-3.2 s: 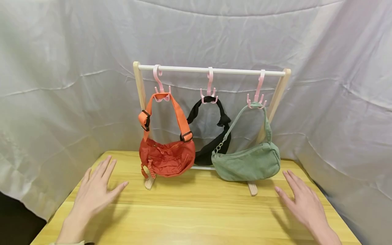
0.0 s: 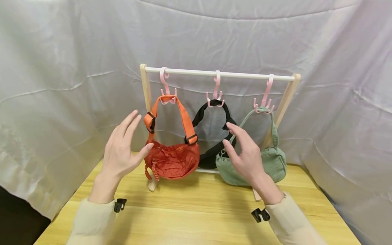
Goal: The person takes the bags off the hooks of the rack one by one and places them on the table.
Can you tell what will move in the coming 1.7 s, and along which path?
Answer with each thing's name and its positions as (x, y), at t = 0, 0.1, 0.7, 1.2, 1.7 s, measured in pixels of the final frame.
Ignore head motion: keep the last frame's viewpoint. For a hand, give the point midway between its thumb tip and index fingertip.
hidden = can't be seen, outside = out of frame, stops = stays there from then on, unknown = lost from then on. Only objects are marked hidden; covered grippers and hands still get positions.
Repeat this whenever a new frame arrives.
left hand: (148, 129) (149, 127) (156, 113) (162, 99) (163, 85)
right hand: (227, 132) (226, 131) (212, 123) (203, 118) (195, 116)

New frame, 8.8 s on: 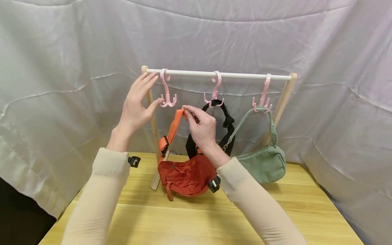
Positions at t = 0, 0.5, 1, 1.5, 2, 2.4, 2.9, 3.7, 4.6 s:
orange-red waist bag: (186, 174) (185, 178) (186, 181) (188, 181) stops
left hand: (161, 88) (160, 110) (160, 131) (164, 148) (166, 157) (165, 162) (166, 164) (166, 166) (162, 164)
right hand: (185, 108) (185, 112) (184, 117) (186, 118) (188, 119) (190, 120) (193, 122) (202, 126) (213, 132)

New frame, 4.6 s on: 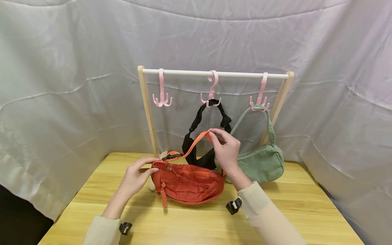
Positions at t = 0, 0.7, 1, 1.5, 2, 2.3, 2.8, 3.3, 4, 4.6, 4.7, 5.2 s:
orange-red waist bag: (188, 182) (187, 179) (185, 181) (180, 181) (177, 177) (178, 176) (178, 177) (181, 182) (176, 186) (167, 191) (165, 192) (158, 194)
left hand: (160, 165) (155, 159) (154, 158) (154, 154) (149, 150) (146, 148) (143, 147) (145, 152) (138, 161) (129, 167) (128, 168) (120, 171)
right hand: (211, 131) (215, 141) (214, 149) (211, 160) (213, 167) (215, 170) (216, 172) (222, 174) (221, 174) (210, 179) (207, 180) (196, 181)

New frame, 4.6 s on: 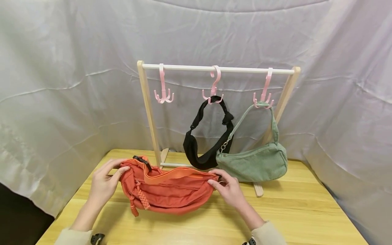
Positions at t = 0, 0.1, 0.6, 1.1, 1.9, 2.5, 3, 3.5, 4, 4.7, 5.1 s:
orange-red waist bag: (167, 189) (166, 190) (158, 193) (148, 193) (135, 195) (128, 195) (124, 195) stops
left hand: (129, 165) (127, 166) (120, 169) (114, 168) (103, 169) (99, 173) (96, 175) (93, 176) (94, 174) (95, 168) (105, 167)
right hand: (211, 178) (208, 178) (197, 180) (188, 182) (172, 183) (166, 182) (162, 182) (158, 183) (159, 180) (163, 176) (168, 172)

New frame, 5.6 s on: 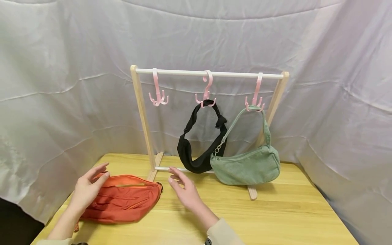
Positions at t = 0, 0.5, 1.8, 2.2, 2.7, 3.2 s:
left hand: (111, 168) (125, 163) (157, 147) (166, 136) (176, 117) (186, 96)
right hand: (170, 173) (179, 171) (205, 156) (215, 142) (223, 125) (225, 109)

